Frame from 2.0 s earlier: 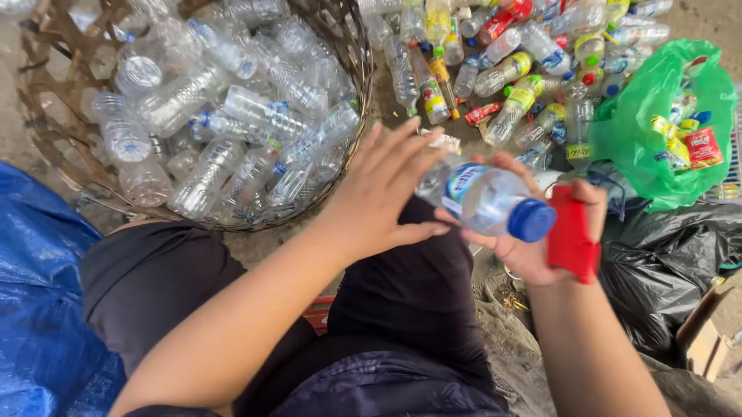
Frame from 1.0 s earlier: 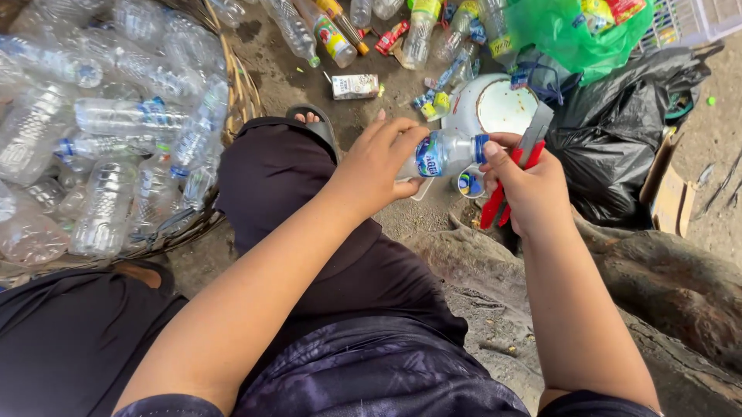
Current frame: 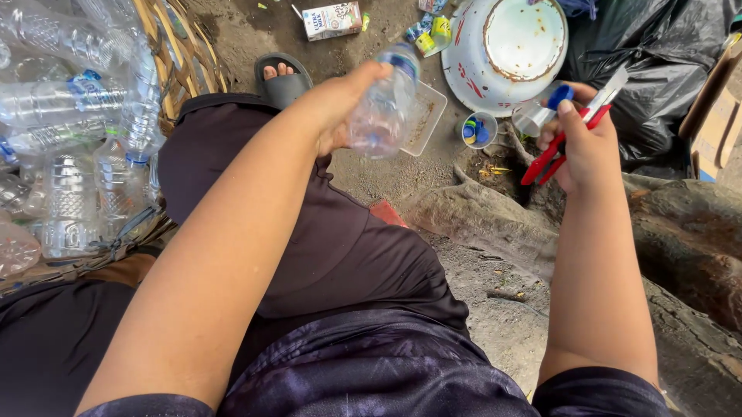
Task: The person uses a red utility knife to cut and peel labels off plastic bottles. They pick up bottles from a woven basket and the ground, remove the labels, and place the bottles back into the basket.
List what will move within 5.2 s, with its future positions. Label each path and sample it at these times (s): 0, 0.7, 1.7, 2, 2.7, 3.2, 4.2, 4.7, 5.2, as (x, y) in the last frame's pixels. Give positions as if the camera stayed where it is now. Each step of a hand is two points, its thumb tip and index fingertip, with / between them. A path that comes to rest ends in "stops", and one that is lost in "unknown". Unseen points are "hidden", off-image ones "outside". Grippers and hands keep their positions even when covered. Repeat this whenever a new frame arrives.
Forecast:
clear Aqua bottle with blue label: (384, 104) (343, 79) (251, 10) outside outside outside outside outside outside
red utility knife: (576, 130) (541, 151) (489, 151) (320, 65) outside outside outside outside outside
blue bottle cap: (561, 96) (530, 126) hidden hidden hidden hidden hidden hidden hidden
left hand: (384, 71)/(391, 97) (324, 47)/(366, 85) (251, 52)/outside outside outside outside outside outside outside
right hand: (565, 104)/(566, 88) (529, 133)/(537, 124) (514, 129)/(495, 112) (317, 50)/(288, 8) outside outside outside outside outside

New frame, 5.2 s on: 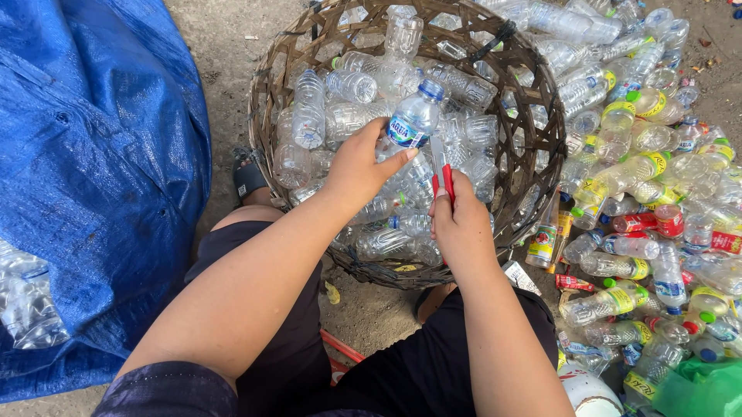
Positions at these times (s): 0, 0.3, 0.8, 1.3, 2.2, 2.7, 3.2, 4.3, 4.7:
clear Aqua bottle with blue label: (406, 136) (405, 135) (404, 133) (405, 132) (406, 130) (402, 128) (405, 126) (413, 130) (422, 145)
red utility knife: (443, 184) (441, 183) (438, 184) (436, 184) (433, 186) (423, 191) (448, 193) (437, 198) (436, 199)
left hand: (413, 153)/(391, 125) (412, 151)/(390, 125) (413, 147)/(389, 125) (411, 148)/(388, 126) (414, 145)/(391, 122) (410, 141)/(387, 123) (405, 131)/(395, 127) (412, 132)/(403, 122) (414, 135)/(415, 130)
right hand: (445, 192)/(438, 178) (444, 191)/(438, 178) (440, 195)/(434, 180) (440, 195)/(437, 180) (433, 197)/(438, 180) (422, 202)/(428, 185) (450, 191)/(444, 181) (442, 194)/(427, 188) (442, 195)/(426, 192)

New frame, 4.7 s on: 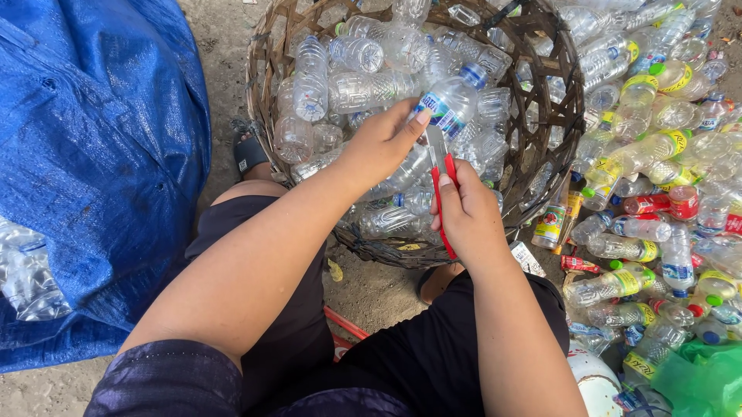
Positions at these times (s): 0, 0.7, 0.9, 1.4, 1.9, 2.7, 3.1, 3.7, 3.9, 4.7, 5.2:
clear Aqua bottle with blue label: (431, 125) (427, 112) (431, 113) (430, 111) (432, 112) (435, 113) (427, 125) (410, 154) (415, 143) (423, 133) (422, 140)
red utility knife: (444, 183) (458, 180) (454, 180) (458, 179) (461, 178) (458, 181) (460, 186) (459, 208) (452, 199) (463, 192) (463, 198)
left hand: (424, 114)/(424, 108) (407, 95)/(417, 91) (409, 97)/(425, 96) (412, 98)/(426, 106) (415, 100)/(428, 103) (416, 101)/(429, 107) (415, 103)/(423, 113) (410, 126)/(410, 138) (409, 114)/(413, 122) (412, 108)/(419, 110) (415, 116)/(418, 125)
right hand: (451, 179)/(434, 176) (464, 177)/(445, 173) (461, 178)/(442, 176) (460, 178)/(450, 170) (464, 177)/(453, 167) (461, 180)/(449, 171) (462, 184)/(449, 177) (462, 200)/(442, 201) (456, 193)/(437, 192) (465, 187)/(456, 189) (463, 194)/(456, 200)

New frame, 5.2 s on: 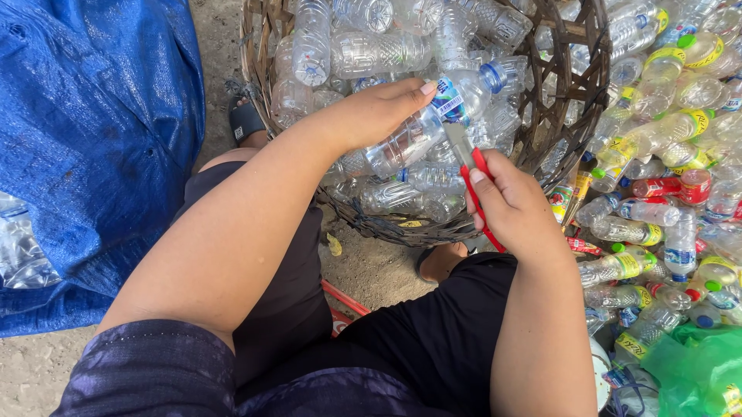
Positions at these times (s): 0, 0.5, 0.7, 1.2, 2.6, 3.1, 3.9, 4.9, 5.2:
clear Aqua bottle with blue label: (434, 116) (435, 114) (436, 112) (437, 110) (450, 96) (453, 90) (456, 97) (454, 93) (453, 92)
red utility knife: (474, 181) (477, 182) (483, 179) (478, 177) (466, 173) (467, 169) (468, 168) (480, 162) (481, 161)
left hand: (428, 89)/(429, 99) (429, 87)/(432, 93) (430, 86)/(431, 85) (431, 84)/(427, 81) (443, 92)/(441, 67) (454, 102)/(443, 55) (453, 99)/(451, 78) (440, 81)/(451, 60) (438, 81)/(449, 57)
right hand: (475, 176)/(467, 183) (477, 176)/(463, 176) (484, 173)/(472, 174) (480, 172)/(467, 172) (472, 161)/(456, 160) (476, 159)/(461, 153) (479, 155)/(461, 151) (484, 157)/(474, 154) (486, 156)/(473, 150)

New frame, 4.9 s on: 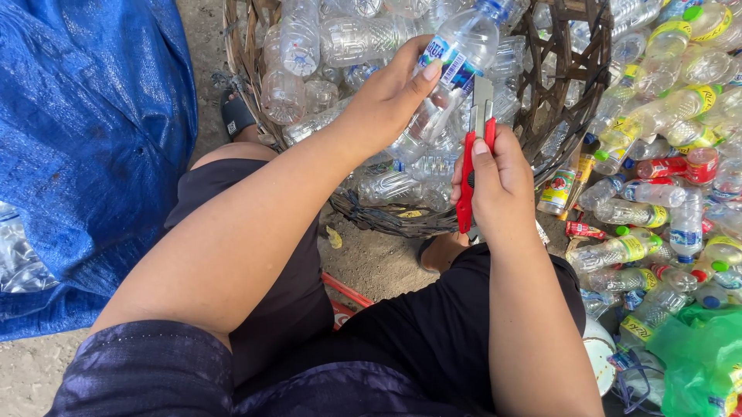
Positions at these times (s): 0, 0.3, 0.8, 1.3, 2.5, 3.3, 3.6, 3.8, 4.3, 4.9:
clear Aqua bottle with blue label: (446, 80) (446, 79) (447, 79) (450, 83) (449, 94) (452, 96) (448, 90) (449, 89) (447, 93) (453, 97)
red utility knife: (477, 151) (477, 150) (479, 150) (479, 153) (479, 157) (490, 144) (488, 146) (488, 146) (490, 150) (487, 159)
left hand: (431, 68)/(443, 45) (430, 68)/(441, 43) (429, 69)/(443, 44) (429, 69)/(446, 49) (433, 73)/(444, 61) (433, 77)/(445, 65) (430, 73)/(441, 59) (430, 71)/(440, 53) (428, 70)/(439, 52) (438, 76)/(453, 61)
right hand: (481, 145)/(469, 143) (482, 145)/(469, 139) (485, 144)/(474, 140) (484, 145)/(471, 143) (486, 147)/(469, 142) (500, 137)/(484, 132) (495, 140)/(481, 137) (496, 142)/(482, 140) (493, 148)/(482, 146) (491, 156)/(479, 154)

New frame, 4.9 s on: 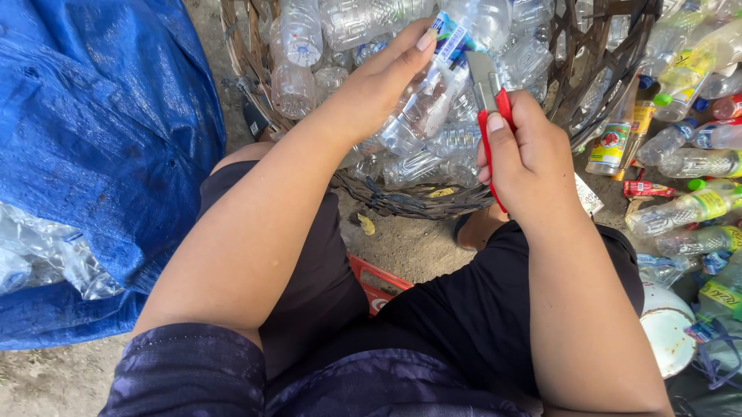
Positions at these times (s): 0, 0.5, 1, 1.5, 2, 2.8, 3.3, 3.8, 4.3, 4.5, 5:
clear Aqua bottle with blue label: (446, 64) (444, 67) (447, 72) (453, 78) (454, 75) (460, 95) (461, 102) (450, 83) (430, 62) (433, 67) (437, 74)
red utility knife: (495, 125) (505, 124) (506, 126) (511, 128) (515, 124) (537, 100) (540, 93) (554, 98) (493, 108) (491, 107) (486, 116)
left hand: (422, 45)/(443, 25) (419, 48)/(435, 22) (424, 52)/(437, 26) (430, 60)/(447, 38) (425, 56)/(443, 33) (450, 80)/(455, 63) (449, 83)/(449, 74) (442, 74)/(444, 56) (443, 85)/(423, 29) (444, 93)/(429, 33) (440, 116)/(432, 44)
right hand: (499, 121)/(486, 121) (506, 122)/(496, 123) (507, 120)/(495, 123) (513, 122)/(499, 123) (517, 121)/(509, 115) (493, 103)/(509, 85) (497, 94)/(508, 91) (520, 89)/(532, 94) (487, 106)/(484, 121) (486, 109)/(483, 123) (476, 118)/(478, 133)

